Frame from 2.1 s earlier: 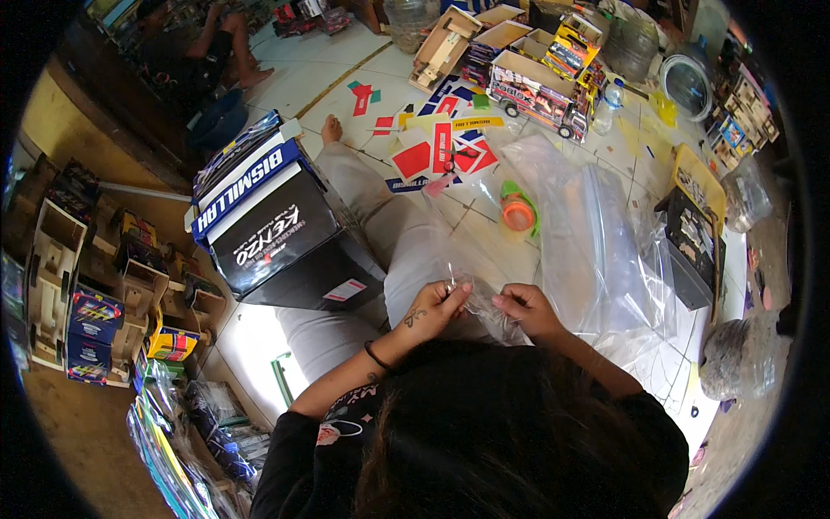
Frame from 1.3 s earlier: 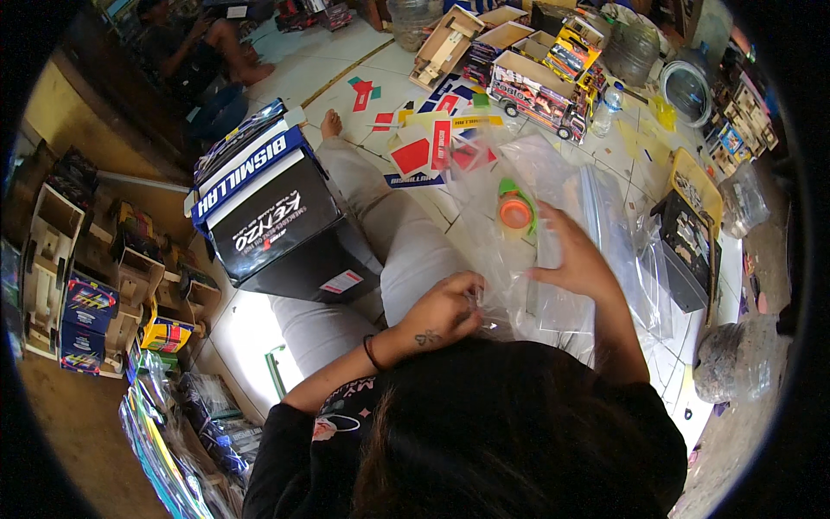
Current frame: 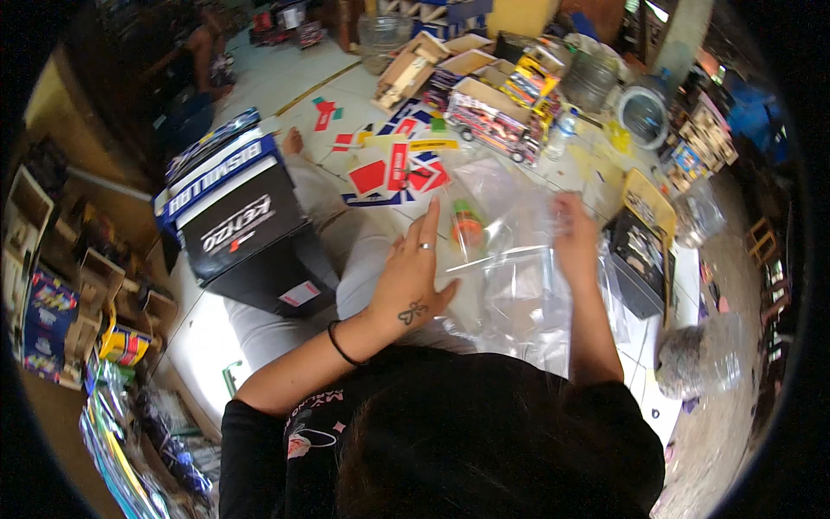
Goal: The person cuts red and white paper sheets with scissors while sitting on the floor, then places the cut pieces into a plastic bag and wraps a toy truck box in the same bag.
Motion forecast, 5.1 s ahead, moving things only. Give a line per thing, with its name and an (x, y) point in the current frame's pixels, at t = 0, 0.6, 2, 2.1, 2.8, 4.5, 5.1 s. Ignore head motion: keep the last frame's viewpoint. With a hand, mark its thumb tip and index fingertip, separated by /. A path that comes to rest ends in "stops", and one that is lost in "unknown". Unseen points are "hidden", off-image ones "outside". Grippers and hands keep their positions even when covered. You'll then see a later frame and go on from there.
black and blue wooden toy bus: (244, 223) (244, 223) (244, 223) (244, 223) (244, 223) (342, 193) (321, 222)
large clear plastic bag: (508, 272) (662, 118) outside outside (191, 111) (305, 174) (289, 190)
left hand: (459, 261)/(446, 217) (537, 53)/(535, 32) unknown
right hand: (554, 215)/(555, 194) (752, 102)/(752, 102) unknown

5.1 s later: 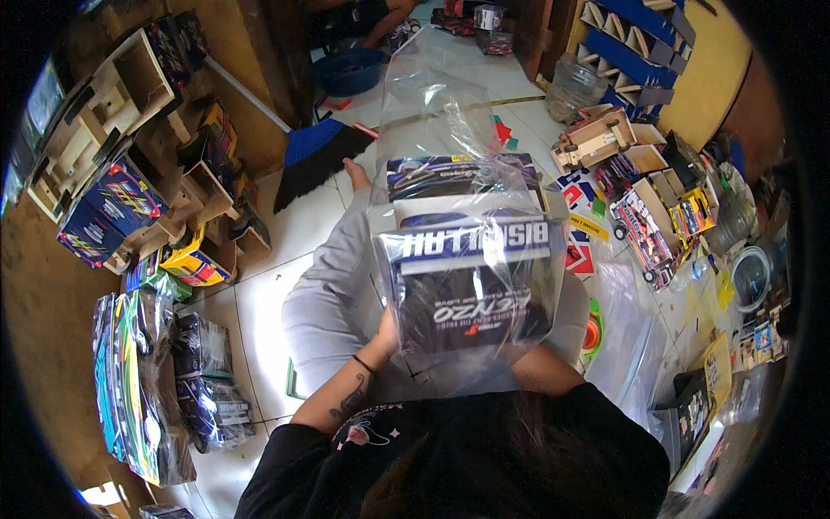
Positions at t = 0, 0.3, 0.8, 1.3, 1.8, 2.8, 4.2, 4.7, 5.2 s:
black and blue wooden toy bus: (469, 257) (465, 252) (464, 243) (454, 236) (458, 235) (413, 348) (451, 330) stops
large clear plastic bag: (460, 214) (459, 217) (460, 214) (449, 210) (452, 215) (414, 336) (441, 309) (441, 305) (427, 299)
left hand: (391, 284)/(392, 274) (394, 286)/(392, 276) (404, 308)/(398, 285) (483, 433)/(465, 414) (458, 354)/(385, 320) (323, 322)/(287, 232) (198, 267)/(190, 238) (203, 210)/(208, 200) (164, 243)/(170, 240)
right hand: (467, 277)/(467, 278) (481, 298)/(481, 299) (469, 286)/(468, 290) (474, 276)/(473, 281) (481, 255)/(475, 263) (498, 385)/(523, 342) (665, 210)/(656, 216) (660, 197)/(653, 206) (691, 192)/(679, 195)

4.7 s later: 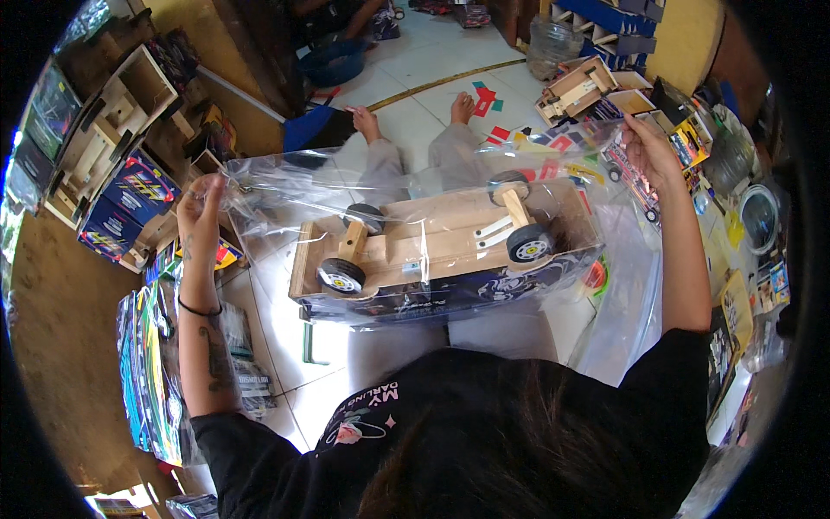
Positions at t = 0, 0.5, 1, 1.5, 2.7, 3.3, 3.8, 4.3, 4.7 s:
black and blue wooden toy bus: (438, 254) (427, 252) (425, 256) (441, 250) (460, 233) (445, 227) (420, 239) (427, 234) (505, 142)
large clear plastic bag: (421, 227) (405, 218) (397, 217) (426, 230) (463, 197) (448, 189) (391, 203) (396, 182) (474, 118)
left hand: (210, 179)/(214, 174) (178, 215)/(183, 213) (184, 212)/(193, 210) (361, 175)/(339, 91) (300, 113)/(291, 112) (276, 98)/(267, 101) (198, 200)/(193, 184) (162, 188)/(171, 191) (250, 235)/(246, 217)
right hand: (629, 115)/(624, 126) (661, 106)/(649, 112) (666, 109)/(659, 113) (570, 201)/(547, 163) (668, 103)/(626, 104) (659, 94)/(637, 118) (651, 91)/(643, 93) (641, 51)/(635, 56) unknown

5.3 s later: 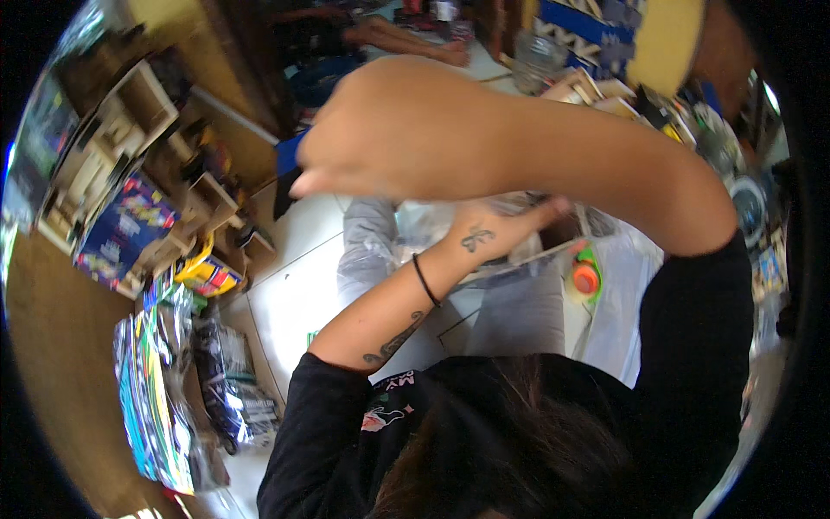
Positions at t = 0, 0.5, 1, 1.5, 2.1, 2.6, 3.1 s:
black and blue wooden toy bus: (499, 253) (512, 189) (441, 187) (422, 183) (420, 184) (425, 183) (409, 186)
large clear plastic bag: (434, 231) (466, 185) (409, 179) (392, 177) (381, 172) (390, 170) (391, 160)
left hand: (547, 212)/(533, 176) (414, 143)/(445, 132) (310, 166)/(342, 141) (291, 185)/(322, 152) (290, 197)/(320, 162) (293, 197)/(324, 161) (284, 199)/(313, 163)
right hand: (315, 193)/(351, 158) (577, 186)/(521, 89) (485, 71)/(481, 45) (479, 78)/(488, 71) (438, 40)/(435, 26) (444, 26)/(429, 20) (496, 54)/(472, 22)

